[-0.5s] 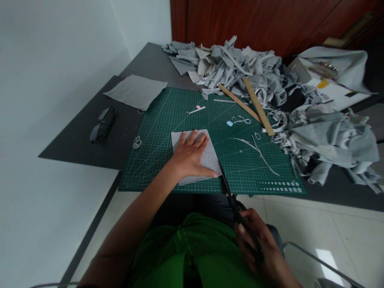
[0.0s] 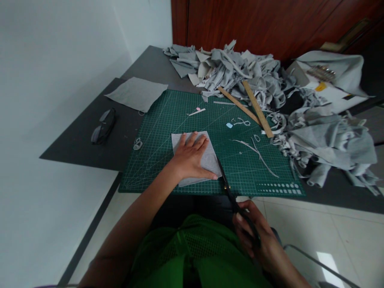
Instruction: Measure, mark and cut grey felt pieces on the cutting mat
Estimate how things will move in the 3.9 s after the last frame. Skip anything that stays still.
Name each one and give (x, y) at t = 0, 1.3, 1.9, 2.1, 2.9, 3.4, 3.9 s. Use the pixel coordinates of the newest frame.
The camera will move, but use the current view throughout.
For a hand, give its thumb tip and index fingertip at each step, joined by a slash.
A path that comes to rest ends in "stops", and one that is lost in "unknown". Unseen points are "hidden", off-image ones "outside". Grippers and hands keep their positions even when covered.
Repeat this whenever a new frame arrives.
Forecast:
black fabric scissors: (231, 198) (230, 195) (229, 195) (229, 195) (230, 192) (228, 187) (227, 187)
right hand: (237, 212)/(237, 211) (231, 209)/(232, 208) (231, 210)/(232, 208) (231, 209)/(232, 207) (237, 206)/(237, 204) (230, 200)/(232, 198) (229, 200)/(230, 200)

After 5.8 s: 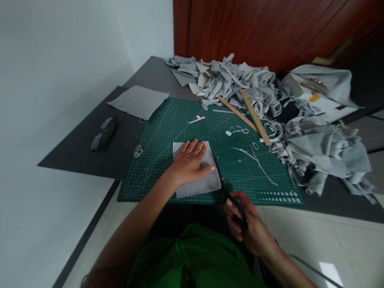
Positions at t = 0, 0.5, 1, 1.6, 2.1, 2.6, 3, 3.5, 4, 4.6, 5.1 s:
black fabric scissors: (225, 189) (225, 190) (225, 189) (225, 188) (224, 185) (223, 185) (223, 185) (223, 185) (222, 182) stops
right hand: (228, 200)/(229, 200) (229, 200)/(230, 200) (227, 201)/(228, 201) (230, 200)/(232, 199) (227, 194)/(229, 194) (223, 195)/(227, 195) (222, 196)/(227, 195) (225, 194)/(228, 195) (222, 190)/(227, 191) stops

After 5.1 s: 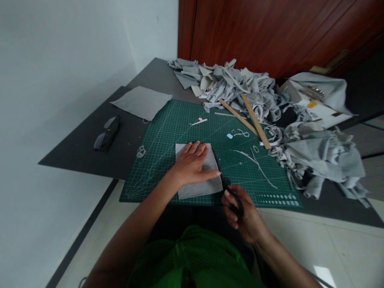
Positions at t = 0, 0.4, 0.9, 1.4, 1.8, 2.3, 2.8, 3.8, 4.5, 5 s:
right hand: (225, 191)/(228, 192) (224, 185)/(227, 188) (222, 186)/(225, 187) (223, 186)/(226, 188) (220, 185)/(224, 186) (218, 187)/(223, 187) (232, 187)/(235, 191) (224, 189)/(227, 190) (219, 189)/(223, 190) (223, 187)/(227, 191)

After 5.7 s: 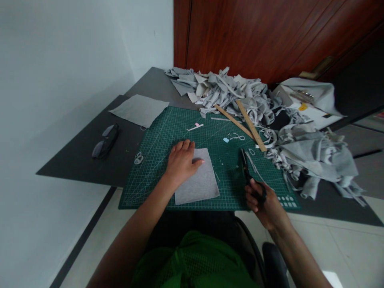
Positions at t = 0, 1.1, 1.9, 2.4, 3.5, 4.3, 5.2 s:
black fabric scissors: (247, 174) (220, 148) (226, 131) (239, 128) (254, 124) stops
square grey felt piece: (196, 175) (195, 177) (195, 170) (215, 142) (209, 135) (222, 150) (221, 148)
left hand: (203, 160)/(196, 147) (193, 153)/(184, 153) (192, 145)/(188, 148) (209, 125)/(199, 128) (202, 115)/(194, 121) (226, 139)/(222, 140) (225, 141)/(219, 146)
right hand: (250, 179)/(254, 186) (221, 163)/(223, 155) (219, 145)/(220, 137) (240, 139)/(238, 133) (229, 132)/(227, 124) (228, 132)/(230, 136) (228, 132)/(230, 137)

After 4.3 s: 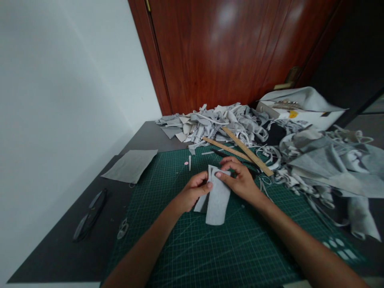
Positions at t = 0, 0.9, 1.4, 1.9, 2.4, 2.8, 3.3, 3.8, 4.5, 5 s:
square grey felt piece: (215, 196) (216, 193) (216, 197) (215, 197) (216, 197) (217, 197) (217, 197) (218, 196) (219, 177) (217, 181)
left hand: (214, 184)/(214, 182) (218, 182)/(214, 188) (218, 182)/(212, 193) (217, 180)/(211, 191) (219, 182)/(213, 192) (218, 183)/(214, 192) (220, 185)/(214, 192) (219, 185)/(213, 194) (218, 179)/(209, 179) (212, 177)/(206, 187)
right hand: (216, 172)/(221, 174) (217, 172)/(221, 177) (215, 174)/(212, 168) (216, 174)/(214, 165) (218, 171)/(218, 173) (216, 173)/(219, 173) (218, 170)/(221, 173) (220, 169)/(220, 166) (236, 158)/(234, 161) (232, 163)/(231, 164)

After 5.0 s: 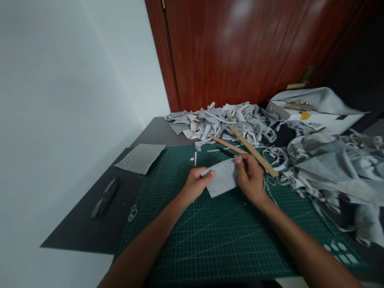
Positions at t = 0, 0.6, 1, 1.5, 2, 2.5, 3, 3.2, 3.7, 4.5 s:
square grey felt piece: (221, 177) (219, 180) (217, 178) (217, 178) (218, 181) (221, 182) (216, 174) (215, 174) (212, 170) (211, 169)
left hand: (217, 172)/(210, 182) (219, 173)/(216, 180) (216, 170)/(209, 180) (203, 160)/(207, 163) (220, 174)/(218, 180) (223, 177)/(221, 181) (218, 169)/(218, 174) (216, 167)/(215, 173) (211, 164)/(210, 171) (213, 166)/(214, 176)
right hand: (237, 160)/(235, 162) (223, 166)/(228, 155) (215, 174)/(214, 170) (216, 173)/(215, 168) (225, 162)/(224, 172) (228, 161)/(229, 171) (224, 165)/(225, 172) (222, 166)/(222, 168) (222, 166)/(224, 176) (220, 177)/(216, 175)

